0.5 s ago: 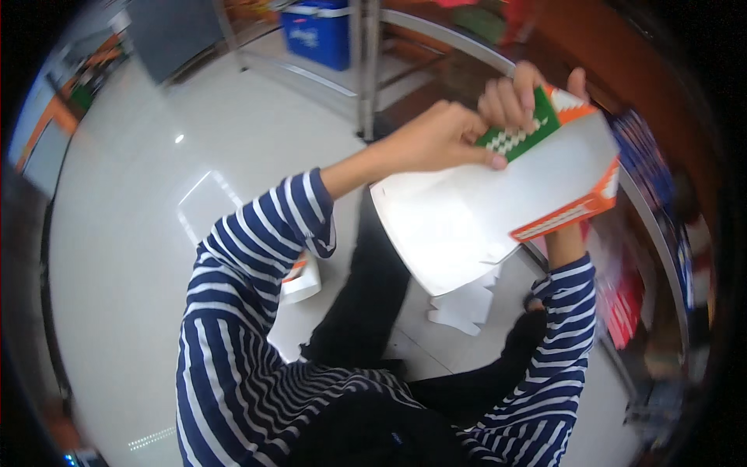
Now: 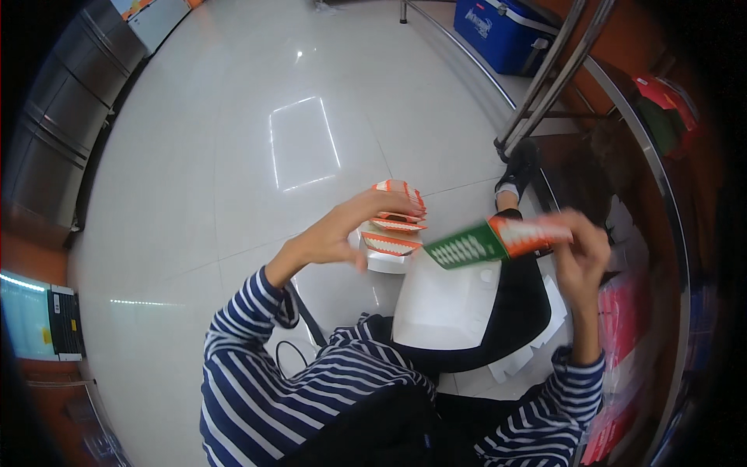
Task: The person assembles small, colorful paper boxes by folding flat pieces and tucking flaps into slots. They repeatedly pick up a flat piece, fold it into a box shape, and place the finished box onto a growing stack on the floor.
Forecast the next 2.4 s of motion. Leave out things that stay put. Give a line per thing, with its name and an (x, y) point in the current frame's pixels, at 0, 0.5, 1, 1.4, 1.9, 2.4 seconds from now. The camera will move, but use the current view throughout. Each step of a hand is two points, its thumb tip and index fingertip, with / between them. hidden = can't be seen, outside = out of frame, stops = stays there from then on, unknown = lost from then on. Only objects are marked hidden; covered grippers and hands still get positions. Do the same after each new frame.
orange, green and white paper box: (461, 280) (418, 277) (393, 242) (383, 243) (375, 240) (369, 235)
stack of orange and white paper boxes: (393, 228) (401, 220) (405, 218) (395, 209) (386, 212) (382, 210)
left hand: (398, 274)/(414, 211) (416, 219)/(417, 185) (419, 211)/(409, 201) (368, 237)/(362, 216) (393, 285)/(390, 252) (385, 279)/(392, 236)
right hand: (551, 230)/(541, 224) (470, 283)/(451, 270) (432, 244)/(419, 231) (414, 241)/(406, 228) (401, 244)/(407, 233) (556, 328)/(557, 325)

